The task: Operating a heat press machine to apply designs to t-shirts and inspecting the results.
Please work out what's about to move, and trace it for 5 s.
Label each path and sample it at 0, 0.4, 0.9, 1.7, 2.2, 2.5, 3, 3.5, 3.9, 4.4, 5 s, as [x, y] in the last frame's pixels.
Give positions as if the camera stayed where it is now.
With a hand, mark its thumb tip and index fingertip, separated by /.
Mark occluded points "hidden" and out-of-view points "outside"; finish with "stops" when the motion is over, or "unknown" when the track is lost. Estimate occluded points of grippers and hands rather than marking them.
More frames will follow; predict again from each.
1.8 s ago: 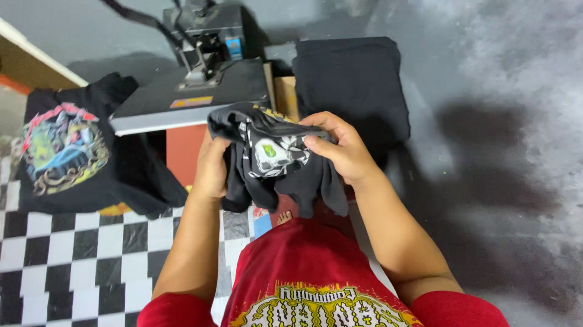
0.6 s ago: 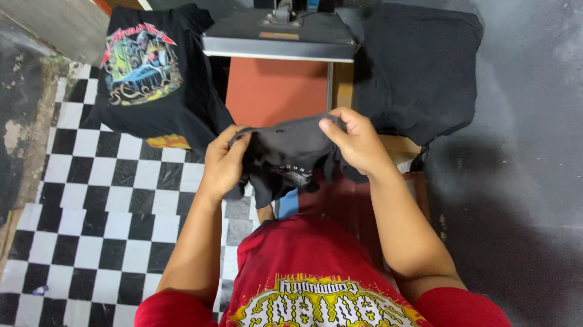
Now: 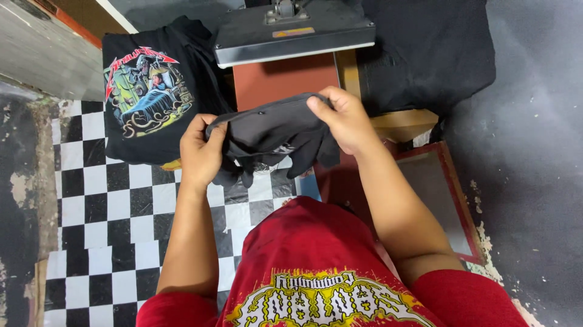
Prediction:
black t-shirt with white skull print: [271, 134] [282, 130] [279, 137] [278, 146] [294, 150] [297, 150] [295, 152] [301, 154] [298, 153] [300, 154] [289, 151]
left hand: [221, 124]/[221, 125] [225, 122]/[228, 127] [231, 110]/[238, 113] [232, 122]/[239, 124] [278, 127]/[276, 128] [271, 122]/[278, 123] [273, 119]/[278, 126] [292, 133]/[290, 129] [286, 131]/[290, 125] [294, 136]/[291, 130] [272, 124]/[270, 121]
right hand: [310, 100]/[310, 104] [326, 88]/[325, 95] [305, 136]/[303, 113] [289, 132]/[286, 124] [295, 127]/[290, 125] [297, 132]/[294, 126] [295, 134]/[292, 127] [301, 136]/[300, 132] [300, 134]/[301, 130] [298, 135]/[296, 131] [296, 130]/[291, 124]

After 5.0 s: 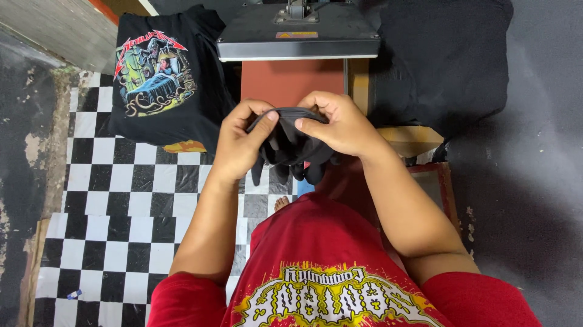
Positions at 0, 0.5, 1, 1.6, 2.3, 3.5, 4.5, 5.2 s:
black t-shirt with white skull print: [290, 144] [294, 148] [287, 142] [285, 151] [292, 147] [291, 125] [290, 116] [283, 119]
left hand: [275, 114]/[274, 112] [291, 125]/[289, 115] [276, 114]/[269, 112] [287, 120]/[288, 111] [282, 121]/[282, 113] [243, 126]/[248, 123] [235, 96]/[226, 96] [230, 101]/[226, 98]
right hand: [299, 123]/[294, 116] [296, 123]/[292, 119] [311, 121]/[307, 112] [293, 134]/[286, 121] [295, 129]/[294, 114] [328, 72]/[327, 77] [340, 72]/[341, 75] [336, 79]/[339, 80]

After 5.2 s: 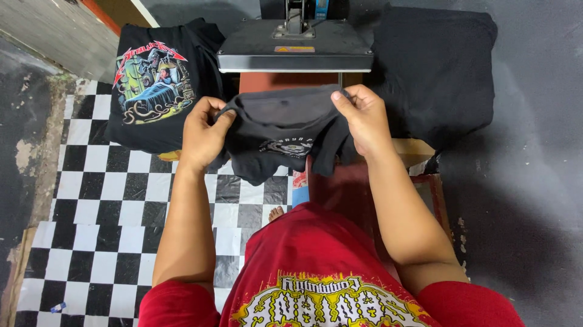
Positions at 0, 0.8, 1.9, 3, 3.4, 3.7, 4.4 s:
black t-shirt with white skull print: [282, 132] [279, 139] [356, 198] [372, 204] [357, 205] [335, 198] [302, 186]
left hand: [231, 113]/[227, 110] [235, 112]/[236, 114] [352, 186]/[352, 178] [364, 180]/[365, 185] [353, 174]/[355, 178] [334, 175]/[331, 174] [288, 180]/[288, 166]
right hand: [334, 94]/[337, 96] [315, 126]/[320, 124] [366, 193]/[366, 184] [379, 191]/[382, 177] [357, 191]/[360, 184] [339, 182]/[344, 179] [317, 163]/[319, 159]

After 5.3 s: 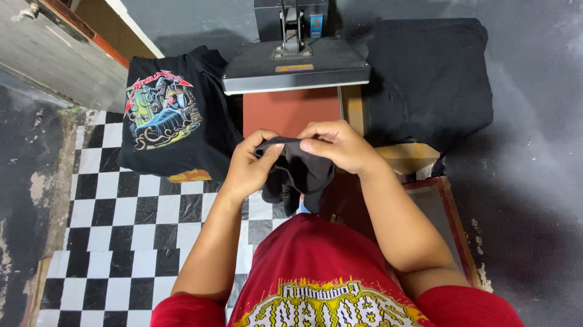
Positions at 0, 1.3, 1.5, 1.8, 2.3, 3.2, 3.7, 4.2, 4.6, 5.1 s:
black t-shirt with white skull print: [295, 170] [299, 166] [296, 165] [296, 164] [296, 165] [274, 150] [295, 166] [290, 164] [289, 163] [278, 161]
left hand: [281, 143]/[283, 142] [289, 138]/[286, 143] [281, 129]/[284, 139] [285, 135]/[286, 140] [286, 142]/[286, 139] [238, 122]/[236, 117] [281, 140]/[277, 130] [278, 136]/[276, 129] [276, 138]/[272, 127] [219, 124]/[225, 120]
right hand: [300, 146]/[295, 143] [298, 144]/[298, 142] [295, 145]/[296, 143] [294, 144]/[296, 141] [295, 142]/[296, 142] [293, 142]/[287, 129] [289, 142]/[285, 134] [288, 144]/[283, 136] [288, 141]/[288, 137] [291, 162]/[293, 156]

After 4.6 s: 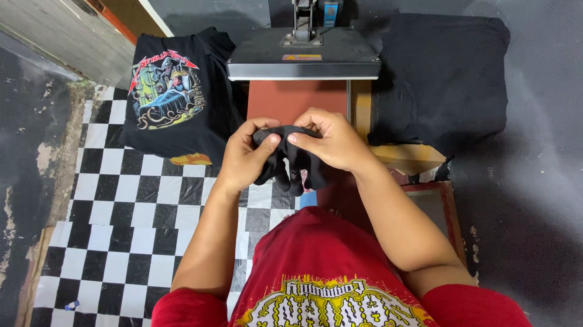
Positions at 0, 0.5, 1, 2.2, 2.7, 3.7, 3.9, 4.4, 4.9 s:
black t-shirt with white skull print: [291, 160] [280, 157] [275, 153] [299, 136] [294, 137] [286, 152] [288, 146] [303, 136] [272, 150]
left hand: [279, 133]/[276, 122] [221, 115]/[228, 112] [276, 135]/[263, 116] [257, 143]/[263, 136] [249, 140]/[249, 136] [285, 117]/[289, 108] [285, 147]/[277, 130] [294, 147]/[294, 145] [252, 114]/[274, 119]
right hand: [291, 138]/[292, 133] [293, 159]/[296, 153] [283, 153]/[286, 122] [332, 96]/[332, 91] [344, 90]/[345, 88] [294, 140]/[293, 125] [305, 123]/[296, 105] [307, 94]/[319, 86] [300, 136]/[300, 124]

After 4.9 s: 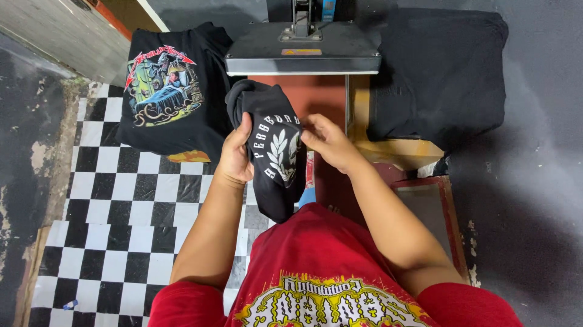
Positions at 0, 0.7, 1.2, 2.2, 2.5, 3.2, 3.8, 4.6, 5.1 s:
black t-shirt with white skull print: [271, 148] [271, 142] [267, 149] [307, 153] [298, 155] [304, 160] [297, 155] stops
left hand: [251, 112]/[273, 117] [237, 99]/[261, 104] [220, 99]/[225, 105] [285, 133]/[288, 129] [281, 129]/[286, 132] [285, 133]/[283, 125] [281, 127]/[274, 112] [289, 142]/[276, 108] [283, 143]/[277, 114]
right hand: [300, 134]/[299, 122] [310, 110]/[318, 114] [307, 123]/[303, 125] [314, 120]/[312, 116] [311, 131]/[314, 129] [322, 130]/[327, 112] [311, 141]/[315, 115] [312, 139]/[322, 109] [311, 139]/[311, 116]

